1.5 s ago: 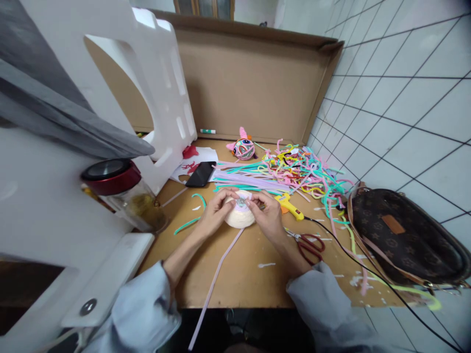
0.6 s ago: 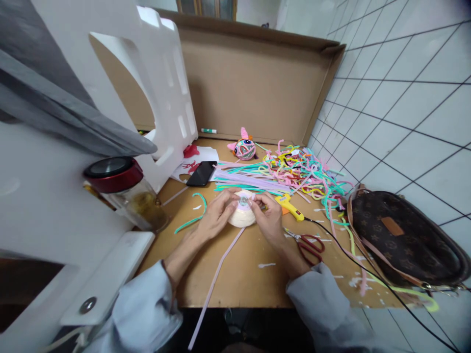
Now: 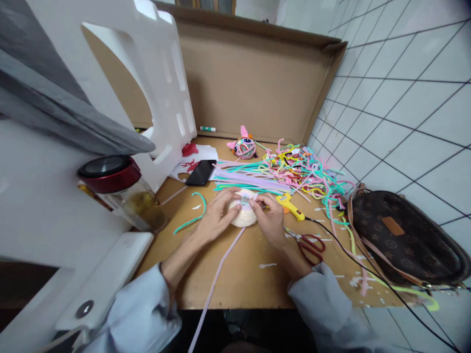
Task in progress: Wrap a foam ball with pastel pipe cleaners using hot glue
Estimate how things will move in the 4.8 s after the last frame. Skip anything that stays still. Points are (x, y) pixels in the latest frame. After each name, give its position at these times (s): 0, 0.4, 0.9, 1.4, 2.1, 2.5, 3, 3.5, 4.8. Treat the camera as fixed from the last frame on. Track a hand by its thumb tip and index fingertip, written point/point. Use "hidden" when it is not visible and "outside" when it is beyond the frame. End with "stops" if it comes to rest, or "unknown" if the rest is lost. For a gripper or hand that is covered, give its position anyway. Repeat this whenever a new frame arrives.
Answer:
cream foam ball with lilac pipe cleaner coil: (244, 211) (243, 211) (243, 209) (246, 205) (239, 201) (241, 205) (245, 213) stops
yellow hot glue gun: (288, 204) (288, 204) (288, 204) (288, 204) (279, 203) (290, 184) (276, 191) stops
left hand: (240, 205)/(242, 201) (239, 203)/(241, 200) (246, 218)/(244, 196) (249, 223)/(243, 192) (243, 217)/(232, 189) (244, 223)/(237, 191) (245, 233)/(242, 197) stops
right hand: (252, 201)/(250, 206) (252, 200)/(250, 207) (255, 200)/(250, 206) (283, 188)/(274, 193) (281, 210)/(287, 206) (285, 192)/(296, 188) (279, 198)/(283, 194) (278, 199)/(281, 194) (282, 200)/(283, 197)

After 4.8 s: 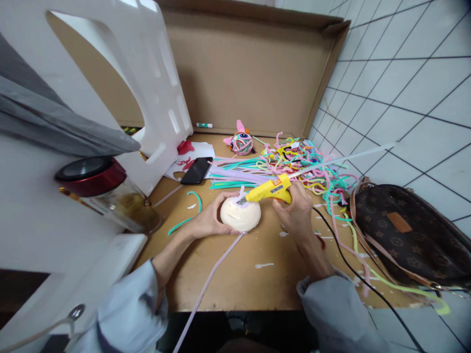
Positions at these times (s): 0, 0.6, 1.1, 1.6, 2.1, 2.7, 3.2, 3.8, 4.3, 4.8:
cream foam ball with lilac pipe cleaner coil: (241, 214) (240, 215) (240, 214) (240, 215) (241, 214) (231, 203) (229, 200) (227, 201) (231, 206) (234, 209)
yellow hot glue gun: (272, 188) (271, 188) (272, 188) (271, 188) (276, 186) (280, 201) stops
left hand: (240, 234)/(239, 196) (240, 234)/(240, 195) (239, 234)/(240, 196) (240, 235)/(240, 197) (240, 235)/(239, 197) (231, 222)/(227, 187) (232, 219)/(226, 185) (231, 220)/(228, 186) (234, 226)/(234, 190) (235, 229)/(236, 195)
right hand: (278, 198)/(279, 194) (277, 198)/(278, 194) (276, 197)/(278, 195) (276, 197)/(278, 196) (274, 197)/(279, 194) (281, 205)/(286, 200) (239, 247)/(231, 242) (236, 202)/(231, 203) (240, 191)/(241, 196) (244, 194)/(247, 198)

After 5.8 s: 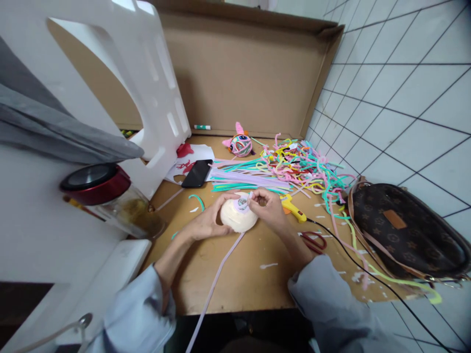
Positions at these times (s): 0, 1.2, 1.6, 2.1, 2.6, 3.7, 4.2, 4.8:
left hand: (235, 232)/(240, 199) (236, 211)/(235, 200) (231, 202)/(235, 200) (234, 203)/(235, 201) (233, 203)/(235, 203) (235, 213)/(236, 200) (234, 209)/(237, 200) (234, 208)/(237, 201)
right hand: (248, 201)/(251, 203) (246, 205)/(246, 208) (245, 206)/(246, 208) (245, 206)/(246, 208) (245, 206)/(246, 208) (242, 205)/(244, 208) (242, 206)/(242, 209) (242, 202)/(245, 204)

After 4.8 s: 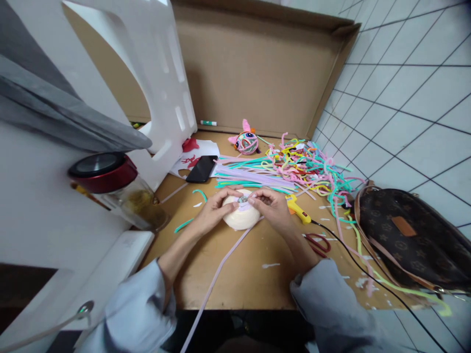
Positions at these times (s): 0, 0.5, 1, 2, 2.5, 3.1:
left hand: (239, 206)/(242, 199) (240, 205)/(242, 200) (236, 201)/(242, 199) (240, 205)/(242, 200) (243, 216)/(242, 198) (241, 212)/(243, 197)

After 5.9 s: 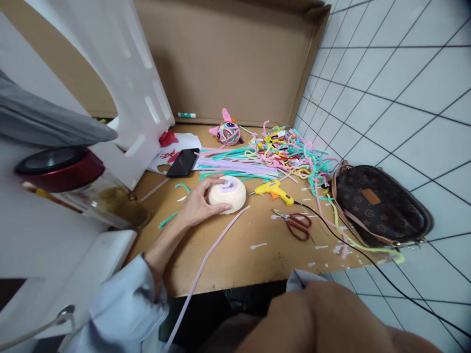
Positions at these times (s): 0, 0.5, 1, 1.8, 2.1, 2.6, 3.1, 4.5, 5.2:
yellow hot glue gun: (272, 188) (272, 188) (272, 188) (267, 165) (261, 165) (249, 169) stops

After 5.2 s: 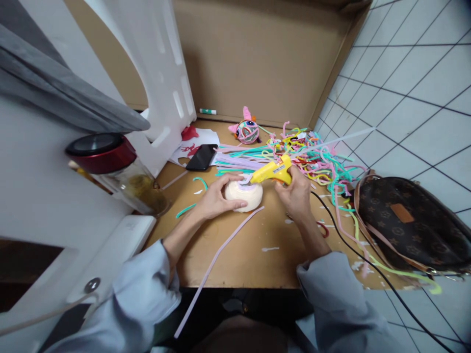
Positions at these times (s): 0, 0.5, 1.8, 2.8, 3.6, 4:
yellow hot glue gun: (274, 170) (275, 173) (279, 172) (291, 190) (304, 198) (304, 198)
right hand: (277, 182)/(279, 172) (275, 184)/(281, 181) (282, 182)/(283, 177) (292, 196)/(296, 192) (255, 183)/(251, 185) (256, 187)/(255, 189)

